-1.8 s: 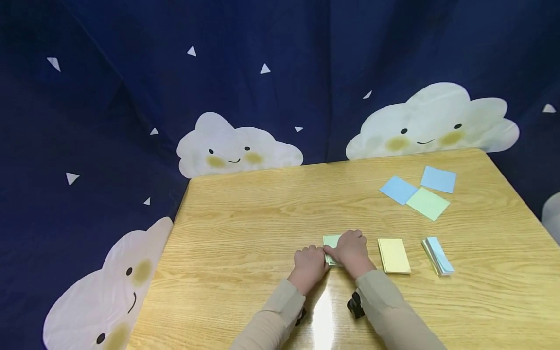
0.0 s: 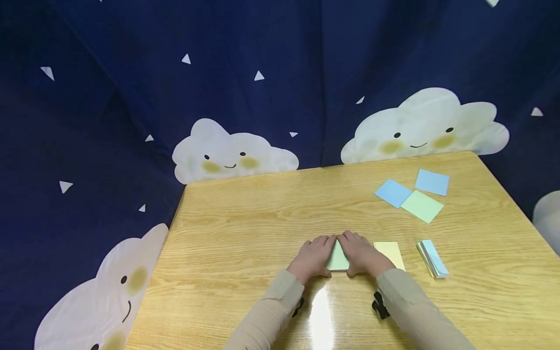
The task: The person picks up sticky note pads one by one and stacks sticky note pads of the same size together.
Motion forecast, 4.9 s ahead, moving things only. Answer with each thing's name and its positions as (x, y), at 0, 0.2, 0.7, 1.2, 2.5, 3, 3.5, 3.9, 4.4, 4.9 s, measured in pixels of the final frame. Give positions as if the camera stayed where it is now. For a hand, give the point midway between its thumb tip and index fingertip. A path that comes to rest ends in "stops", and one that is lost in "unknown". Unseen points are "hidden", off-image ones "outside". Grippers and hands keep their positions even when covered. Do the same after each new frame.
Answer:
light green sticky note pad: (423, 206) (423, 206) (423, 206) (423, 206) (420, 205) (426, 213) (427, 214) (428, 215) stops
left hand: (336, 256) (334, 253) (323, 262) stops
right hand: (345, 254) (342, 250) (367, 211) (407, 203) (427, 217) (432, 225) unknown

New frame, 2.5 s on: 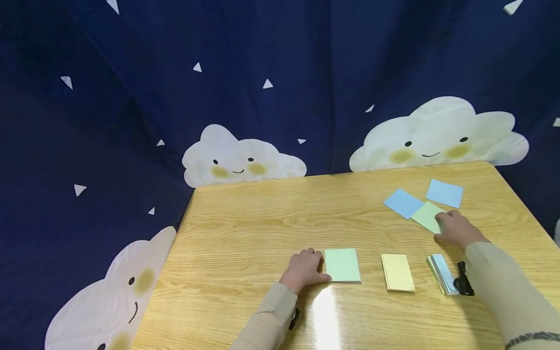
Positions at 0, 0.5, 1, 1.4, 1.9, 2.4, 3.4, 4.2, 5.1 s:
light green sticky note pad: (431, 217) (437, 225) (438, 226) (439, 227) (438, 230) (438, 231) (429, 216) (397, 202) (363, 215)

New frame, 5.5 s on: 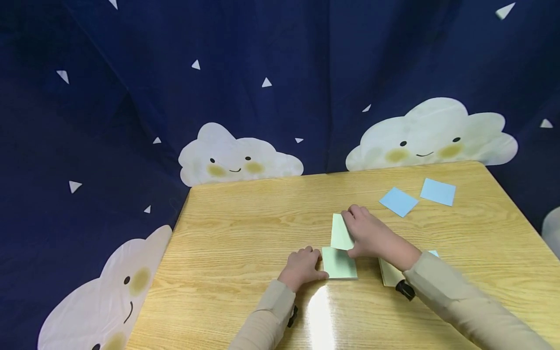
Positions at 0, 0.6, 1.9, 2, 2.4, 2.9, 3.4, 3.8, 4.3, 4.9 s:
light green sticky note pad: (348, 232) (339, 258) (339, 262) stops
right hand: (348, 234) (341, 259) (338, 263) (337, 263) (338, 261) (345, 252) (368, 214) (393, 195) (403, 209) (402, 221)

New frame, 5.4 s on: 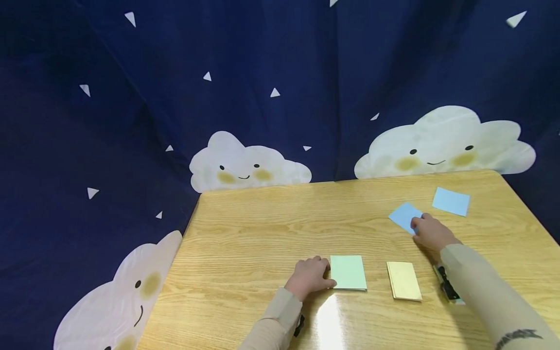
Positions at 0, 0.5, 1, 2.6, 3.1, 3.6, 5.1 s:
blue sticky note pad: (409, 218) (407, 222) (405, 227) hidden (401, 233) stops

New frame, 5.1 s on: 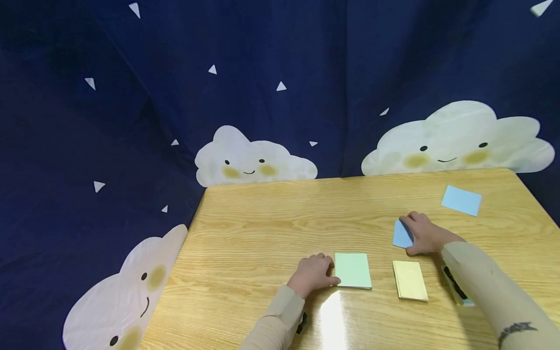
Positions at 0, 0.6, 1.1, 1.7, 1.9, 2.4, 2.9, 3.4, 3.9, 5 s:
blue sticky note pad: (409, 233) (410, 234) (406, 227) (384, 223) (375, 226) (361, 231) (353, 241) (351, 256) (350, 269) (351, 270)
right hand: (405, 233) (406, 234) (402, 226) (380, 222) (371, 224) (357, 230) (349, 240) (346, 256) (346, 268) (347, 269)

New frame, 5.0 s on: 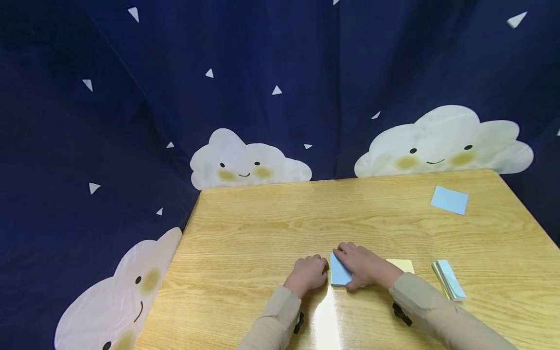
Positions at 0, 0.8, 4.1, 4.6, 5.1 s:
blue sticky note pad: (450, 200) (450, 200) (435, 214) (434, 226) (433, 224)
right hand: (342, 268) (341, 268) (444, 226) (440, 230) (436, 226)

